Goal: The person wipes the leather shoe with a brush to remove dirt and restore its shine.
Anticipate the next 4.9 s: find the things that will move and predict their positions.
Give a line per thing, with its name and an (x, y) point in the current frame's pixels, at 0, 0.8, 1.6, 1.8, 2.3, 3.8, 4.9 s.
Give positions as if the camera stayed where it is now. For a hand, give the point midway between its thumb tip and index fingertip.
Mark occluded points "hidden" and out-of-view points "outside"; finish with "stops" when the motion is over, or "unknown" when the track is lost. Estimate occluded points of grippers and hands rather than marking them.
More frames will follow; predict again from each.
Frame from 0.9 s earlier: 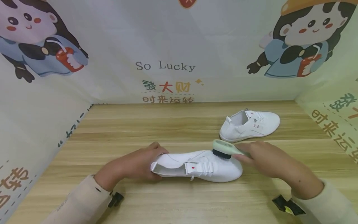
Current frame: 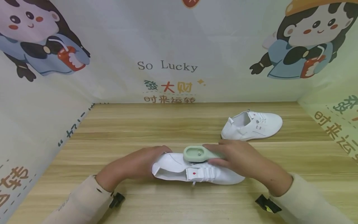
white leather shoe: (197, 170) (198, 170) (195, 177) (195, 176) (198, 171) (198, 168) (185, 139)
light green shoe brush: (201, 154) (210, 154) (180, 162) (186, 160) (217, 158) (225, 153) (236, 159)
left hand: (164, 162) (164, 161) (165, 162) (165, 162) (165, 163) (165, 165) (156, 143)
right hand: (200, 151) (208, 152) (181, 158) (187, 156) (214, 156) (224, 152) (235, 161)

